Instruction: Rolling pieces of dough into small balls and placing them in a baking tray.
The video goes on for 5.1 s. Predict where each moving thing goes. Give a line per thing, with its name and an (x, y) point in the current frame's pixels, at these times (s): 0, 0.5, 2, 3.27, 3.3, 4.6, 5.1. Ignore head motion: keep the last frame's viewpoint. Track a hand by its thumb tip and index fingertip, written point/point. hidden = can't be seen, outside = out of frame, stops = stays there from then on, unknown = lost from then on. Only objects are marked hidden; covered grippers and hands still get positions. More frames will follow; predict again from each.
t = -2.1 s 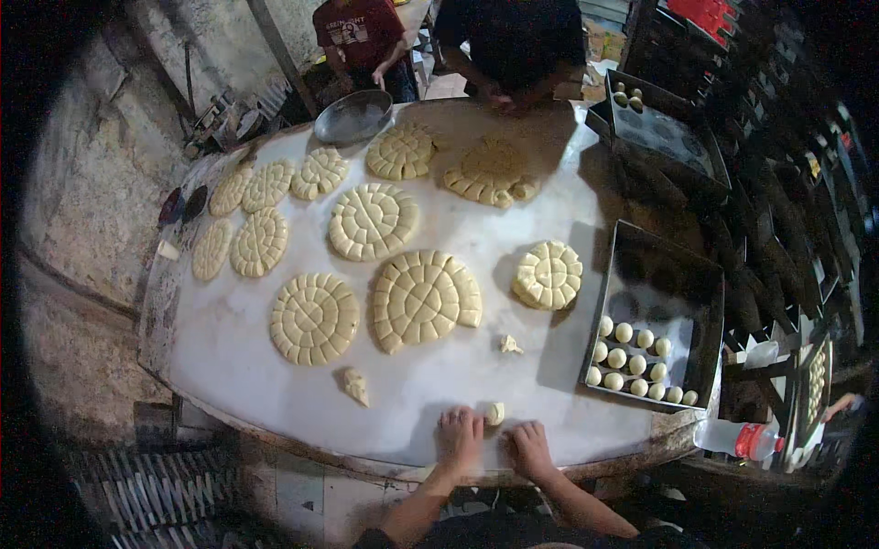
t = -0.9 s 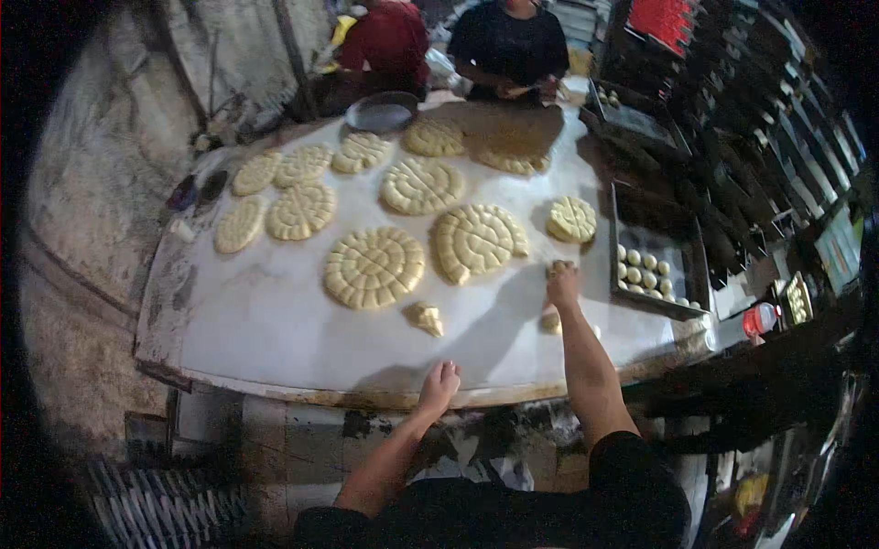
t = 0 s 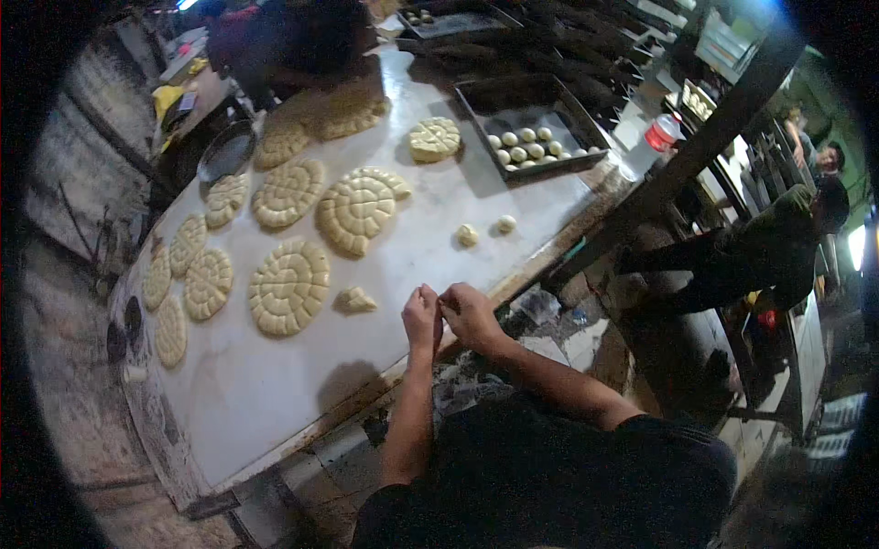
small dough ball: hidden (419, 266) hidden (515, 201) (533, 183) (561, 130) (561, 130)
small dough ball: (505, 224) (499, 227) hidden (520, 228) (535, 211) (569, 143) (569, 143)
left hand: (426, 285)/(429, 297) (427, 274)/(415, 270) (430, 292)/(423, 287) (353, 312)/(327, 323) (350, 312)/(326, 323) (426, 338)/(422, 339) (443, 294)/(437, 297)
right hand: (440, 306)/(443, 299) (496, 232)/(498, 218) (525, 260)/(518, 248) (513, 210)/(513, 205) (528, 195)/(529, 191) (438, 341)/(441, 339) (530, 261)/(525, 249)

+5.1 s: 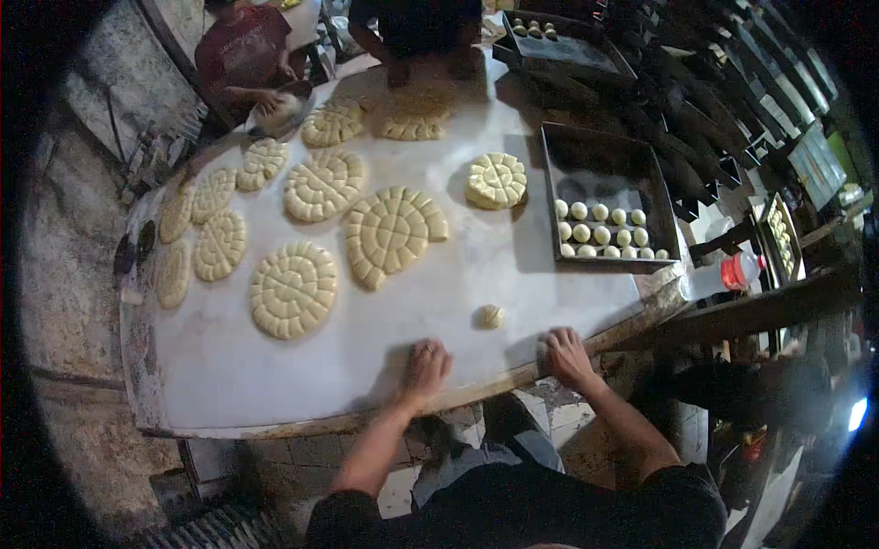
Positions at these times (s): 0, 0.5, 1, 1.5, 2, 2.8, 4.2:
dough piece: hidden hidden hidden hidden (407, 378) (466, 340) hidden
small dough ball: hidden hidden hidden hidden (485, 366) (484, 449) hidden
left hand: (445, 354)/(438, 352) (428, 341)/(423, 341) (424, 337)/(419, 341) (434, 325)/(428, 325) (408, 356)/(417, 356) (461, 320)/(464, 326) (459, 317)/(454, 315)
right hand: (547, 349)/(548, 335) (546, 337)/(539, 319) (542, 319)/(538, 302) (533, 309)/(536, 301) (481, 356)/(485, 350) (478, 450)/(474, 448) (511, 320)/(508, 308)

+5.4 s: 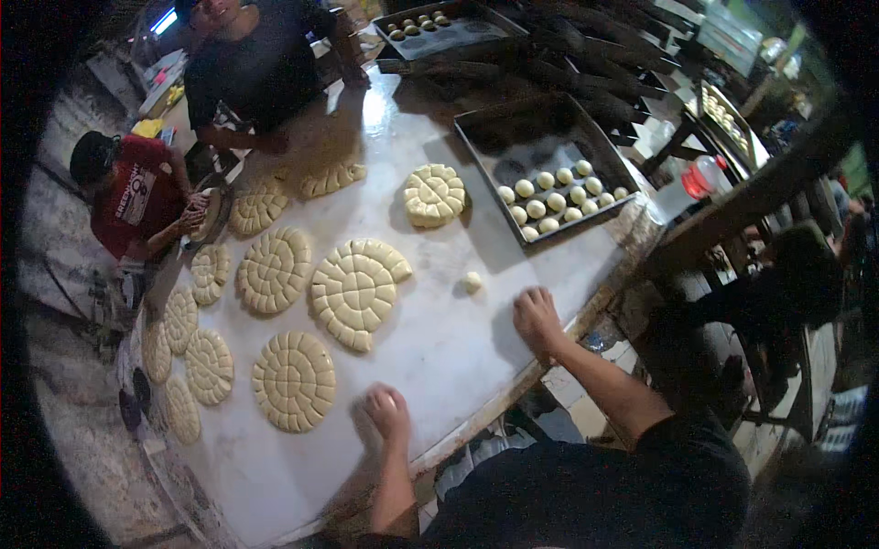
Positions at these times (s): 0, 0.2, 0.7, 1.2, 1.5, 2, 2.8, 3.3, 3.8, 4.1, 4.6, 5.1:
dough piece: hidden hidden hidden (487, 319) (615, 165) (597, 162) stops
small dough ball: hidden hidden hidden (502, 339) hidden hidden (609, 181) stops
small dough ball: hidden hidden hidden hidden hidden hidden hidden hidden hidden hidden (430, 315) (421, 382)
small dough ball: hidden hidden hidden hidden hidden hidden hidden hidden hidden hidden (431, 232) (468, 312)
left hand: (406, 390)/(400, 389) (425, 388)/(421, 386) (399, 398)/(394, 389) (389, 352)/(400, 347) (545, 231)/(540, 220) (583, 209)/(564, 184) (436, 356)/(398, 342) (397, 396)/(360, 396) (424, 213)/(418, 231) (435, 220)/(420, 242) (421, 326)/(422, 323) (421, 438)/(423, 438)
right hand: (515, 318)/(514, 312) (487, 333)/(491, 329) (431, 389)/(420, 379) (494, 326)/(488, 328) (614, 176)/(617, 173) (602, 182)/(596, 166) (557, 265)/(564, 239) (515, 340)/(524, 309) (511, 308)/(509, 287) (466, 222)/(463, 221) (432, 246)/(438, 230) (438, 468)/(430, 452)

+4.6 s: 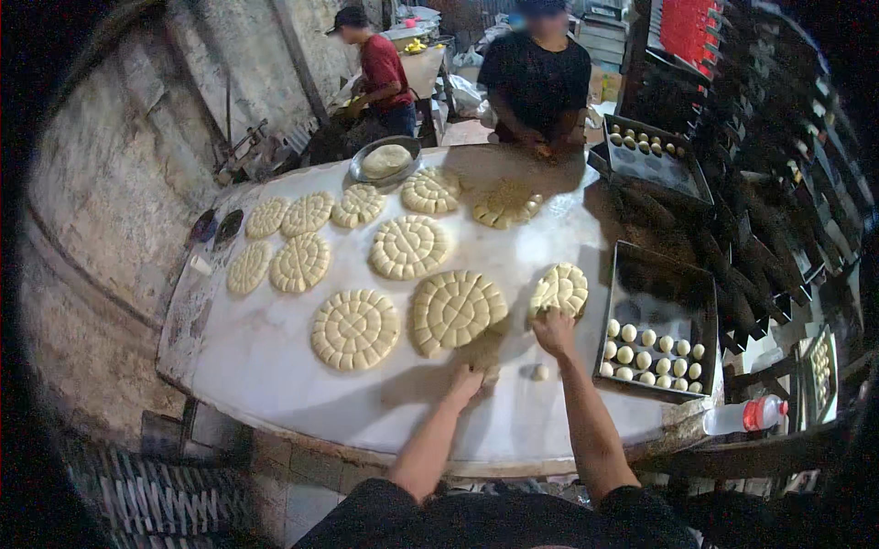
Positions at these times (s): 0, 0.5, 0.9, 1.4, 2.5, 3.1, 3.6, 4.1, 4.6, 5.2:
small dough ball: (490, 372) (439, 412) (390, 446) hidden hidden hidden (467, 424) (479, 417) (620, 284) (618, 284)
small dough ball: (541, 314) (520, 389) (494, 461) hidden hidden hidden hidden hidden hidden (615, 305)
left hand: (477, 373)/(480, 372) (405, 444)/(404, 445) (383, 421)/(385, 425) (514, 408)/(510, 400) (508, 426)/(509, 419) (479, 404)/(479, 400) (463, 422)/(464, 407) (461, 407)/(468, 405) (531, 345)/(528, 344) (537, 289)/(517, 287)
right hand: (534, 325)/(547, 317) (395, 472)/(401, 457) (492, 459)/(494, 453) (564, 410)/(568, 399) (542, 456)/(536, 442) (561, 412)/(566, 400) (543, 426)/(546, 413) (484, 428)/(492, 414) (613, 296)/(624, 294) (619, 294)/(623, 291)

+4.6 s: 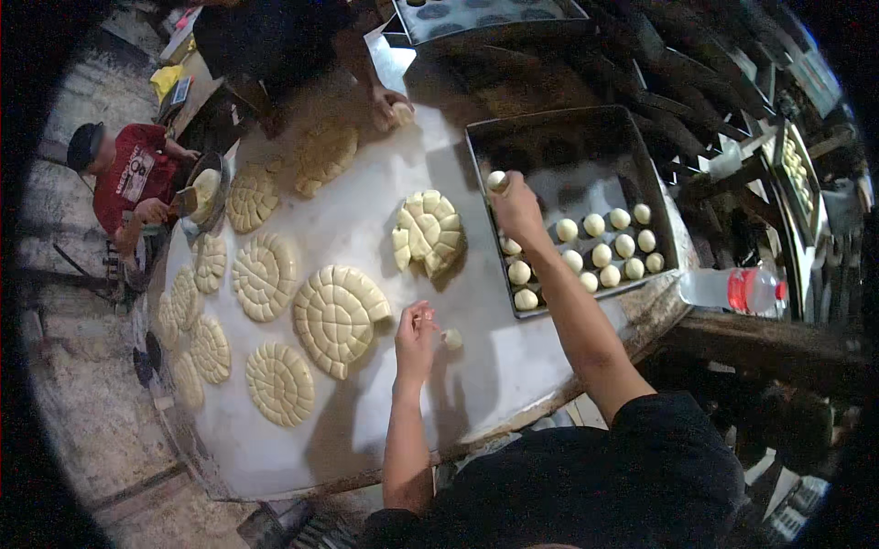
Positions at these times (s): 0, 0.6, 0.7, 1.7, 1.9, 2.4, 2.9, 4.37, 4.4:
small dough ball: hidden (404, 236) (403, 251) (420, 435) (424, 463) hidden hidden hidden hidden
left hand: (426, 313)/(426, 306) (406, 231)/(387, 236) (411, 242)/(394, 246) (388, 461)/(395, 454) (410, 448)/(414, 444) (420, 398)/(414, 393) (415, 399)/(411, 400) (446, 393)/(441, 388) (447, 397)/(443, 392)
right hand: (497, 196)/(512, 182) (505, 187)/(510, 177) (507, 208)/(511, 196) (401, 474)/(405, 460) (429, 461)/(439, 454) (527, 372)/(522, 355) (518, 363)/(507, 349) (474, 376)/(472, 371) (475, 382)/(473, 378)

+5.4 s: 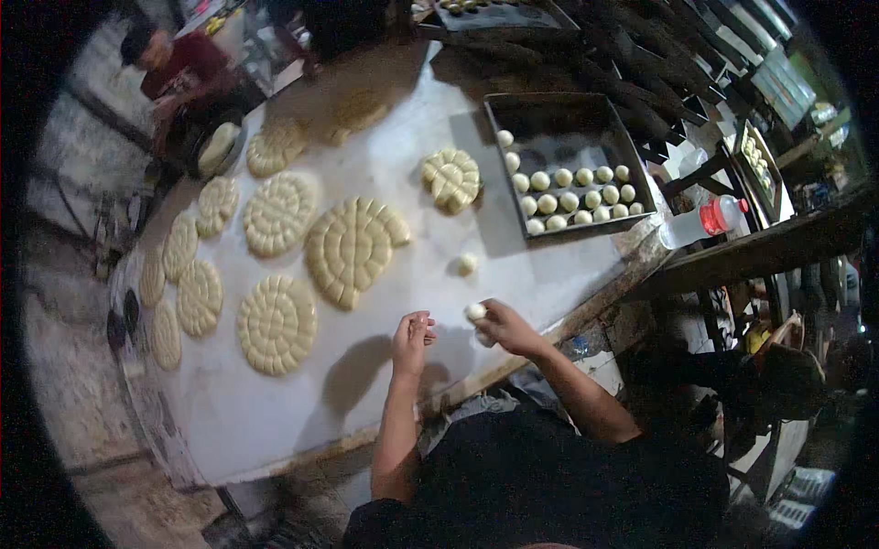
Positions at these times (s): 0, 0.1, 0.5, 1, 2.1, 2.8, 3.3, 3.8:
small dough ball: (475, 312) (517, 260) (521, 140) stops
small dough ball: (485, 336) (520, 289) hidden hidden (532, 159) stops
dough piece: hidden hidden (452, 218) (442, 210) (415, 398) hidden hidden hidden
left hand: (422, 315)/(427, 315) (434, 278)/(432, 279) (452, 213)/(445, 223) (455, 203)/(432, 214) (397, 399)/(406, 393) (403, 373)/(397, 373) (465, 355)/(458, 350) (457, 350)/(452, 345)
right hand: (478, 322)/(479, 309) (512, 270)/(516, 262) (519, 148)/(534, 148) (518, 142)/(527, 138) (414, 405)/(414, 385) (551, 327)/(557, 316) (516, 341)/(501, 331) (519, 332)/(502, 320)

